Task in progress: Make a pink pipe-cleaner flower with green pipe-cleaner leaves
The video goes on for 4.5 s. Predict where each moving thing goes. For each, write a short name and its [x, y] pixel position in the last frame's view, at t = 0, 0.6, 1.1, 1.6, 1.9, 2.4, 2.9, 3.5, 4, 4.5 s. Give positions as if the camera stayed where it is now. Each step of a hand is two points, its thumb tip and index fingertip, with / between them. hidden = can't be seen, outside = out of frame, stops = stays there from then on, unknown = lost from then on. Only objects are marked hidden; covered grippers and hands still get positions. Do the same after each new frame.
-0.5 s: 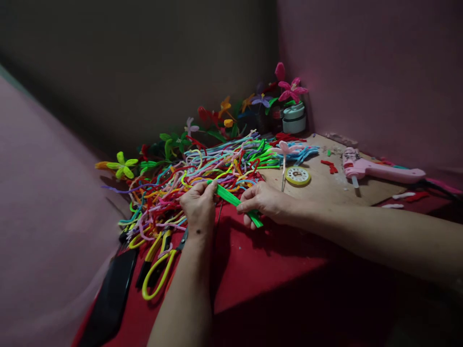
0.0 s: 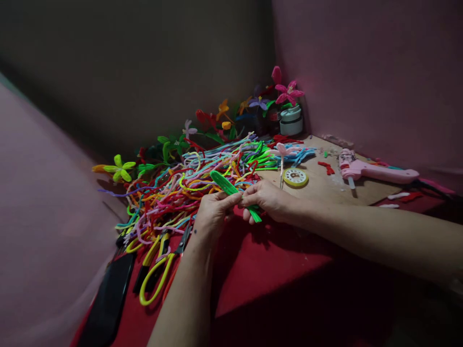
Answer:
folded green pipe-cleaner leaf: [236, 194] [236, 199] [236, 202] [233, 199] [235, 197] [234, 199] [240, 204] [245, 209] [246, 209] [249, 210]
left hand: [242, 194]/[237, 204] [231, 188]/[229, 192] [229, 189]/[226, 189] [224, 186]/[221, 189] [235, 192]/[234, 194] [230, 189]/[224, 193] [234, 191]/[232, 194] [239, 194]/[236, 197] [231, 187]/[229, 190] [226, 184]/[226, 191]

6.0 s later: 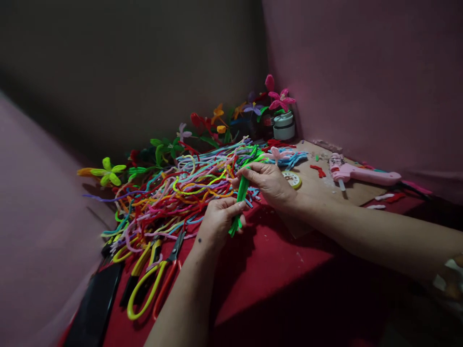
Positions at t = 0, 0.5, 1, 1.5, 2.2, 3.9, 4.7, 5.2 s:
folded green pipe-cleaner leaf: [239, 200] [240, 200] [221, 191] [221, 191] [250, 186] [257, 204] stops
left hand: [247, 203]/[245, 212] [250, 204]/[246, 214] [230, 191]/[232, 191] [230, 191]/[230, 195] [266, 186]/[262, 177] [250, 166]/[247, 169] [249, 162]/[243, 159] [247, 165]/[241, 161]
right hand: [240, 171]/[238, 175] [236, 181]/[238, 183] [239, 174]/[237, 178] [226, 265]/[241, 262] [235, 282]/[235, 274] [253, 145]/[255, 144] [259, 148]/[257, 150] [271, 124]/[271, 121]

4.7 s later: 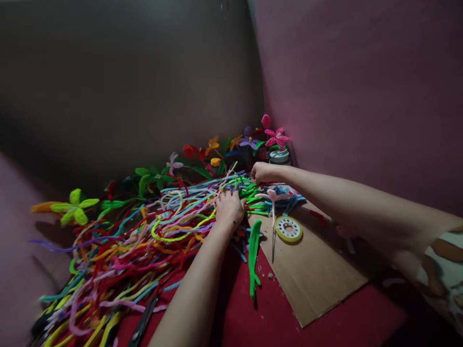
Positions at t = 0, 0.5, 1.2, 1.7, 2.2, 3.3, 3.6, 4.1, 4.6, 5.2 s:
pair of long green pipe cleaners: [246, 183] [250, 179] [155, 157] [142, 242] [182, 255] [205, 257] [205, 258] [216, 237] [214, 249] [204, 260]
left hand: [245, 200]/[238, 195] [243, 203]/[237, 196] [241, 198]/[238, 184] [150, 232]/[157, 228] [197, 253]/[205, 247] [213, 270]/[215, 247] [211, 268]/[194, 240] [208, 272]/[202, 239] [222, 270]/[221, 263] [203, 260]/[196, 247]
right hand: [256, 185]/[254, 185] [270, 162]/[269, 158] [251, 147]/[251, 152] [240, 243]/[246, 246] [194, 264]/[196, 259] [206, 265]/[208, 263] [206, 261]/[211, 259] [216, 236]/[218, 233] [215, 245]/[218, 233] [205, 261]/[196, 255]

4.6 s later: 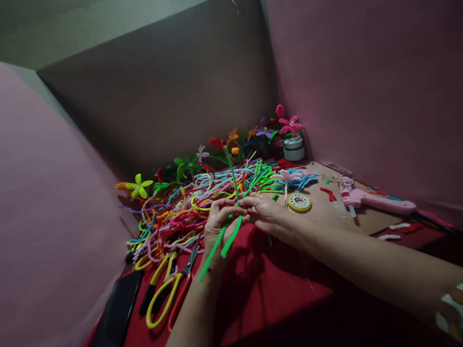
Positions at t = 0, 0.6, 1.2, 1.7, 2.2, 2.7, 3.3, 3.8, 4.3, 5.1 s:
pair of long green pipe cleaners: [238, 206] [231, 210] [228, 214] [237, 205] [235, 212] [228, 207] [236, 200] [240, 222] [245, 240] [236, 222]
left hand: [244, 217]/[243, 214] [231, 209]/[226, 203] [227, 206]/[227, 214] [234, 211]/[234, 208] [230, 208]/[229, 205] [222, 204]/[225, 210] [233, 208]/[237, 206] [209, 207]/[212, 197] [231, 199]/[241, 199] [221, 204]/[225, 205]
right hand: [238, 205]/[240, 198] [232, 210]/[225, 208] [228, 215]/[227, 219] [237, 201]/[236, 202] [232, 208]/[231, 208] [236, 214]/[234, 203] [238, 192]/[242, 194] [231, 221]/[235, 218] [236, 243]/[229, 240] [232, 220]/[230, 219]

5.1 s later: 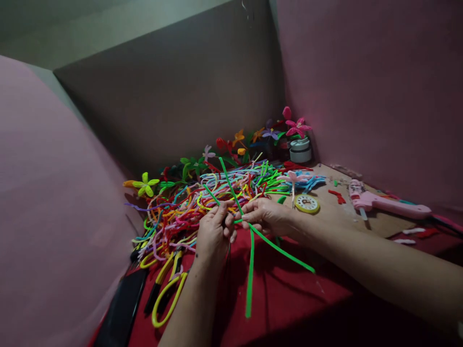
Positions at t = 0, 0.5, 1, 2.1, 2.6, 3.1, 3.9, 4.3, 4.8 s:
pair of long green pipe cleaners: [245, 221] [246, 220] [245, 221] [244, 226] [240, 229] [240, 230] [242, 215] [244, 217] [239, 218]
left hand: [230, 202]/[233, 204] [232, 201]/[237, 203] [241, 208]/[246, 210] [229, 205]/[231, 211] [226, 203]/[227, 211] [217, 201]/[222, 209] [241, 212]/[241, 214] [243, 215]/[242, 214] [233, 204]/[229, 212]
right hand: [240, 219]/[238, 218] [243, 221]/[243, 221] [244, 225]/[245, 221] [243, 226]/[244, 226] [239, 232]/[242, 238] [243, 233]/[252, 241] [239, 215]/[250, 222] [245, 222]/[248, 223] [238, 223]/[239, 226]

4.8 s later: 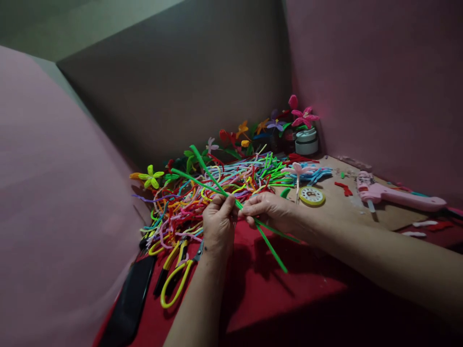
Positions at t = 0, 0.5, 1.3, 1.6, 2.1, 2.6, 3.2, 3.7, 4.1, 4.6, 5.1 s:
pair of long green pipe cleaners: [242, 208] [232, 209] [238, 205] [241, 204] [242, 200] [241, 203] [244, 201] [244, 206] [241, 211] [238, 211] [243, 205]
left hand: [236, 194]/[232, 203] [218, 191]/[213, 196] [239, 198]/[238, 195] [239, 197]/[241, 197] [240, 198]/[239, 200] [234, 198]/[229, 202] [243, 204]/[247, 197] [240, 208]/[245, 207] [243, 215]/[242, 219] [241, 212]/[225, 224] [240, 213]/[240, 208]
right hand: [241, 213]/[242, 216] [241, 220]/[245, 221] [240, 207]/[238, 208] [242, 207]/[243, 207] [242, 199]/[248, 207] [243, 203]/[249, 211] [246, 202]/[252, 205] [247, 207]/[252, 207] [247, 213]/[250, 219] [246, 216]/[244, 223] [246, 206]/[250, 210]

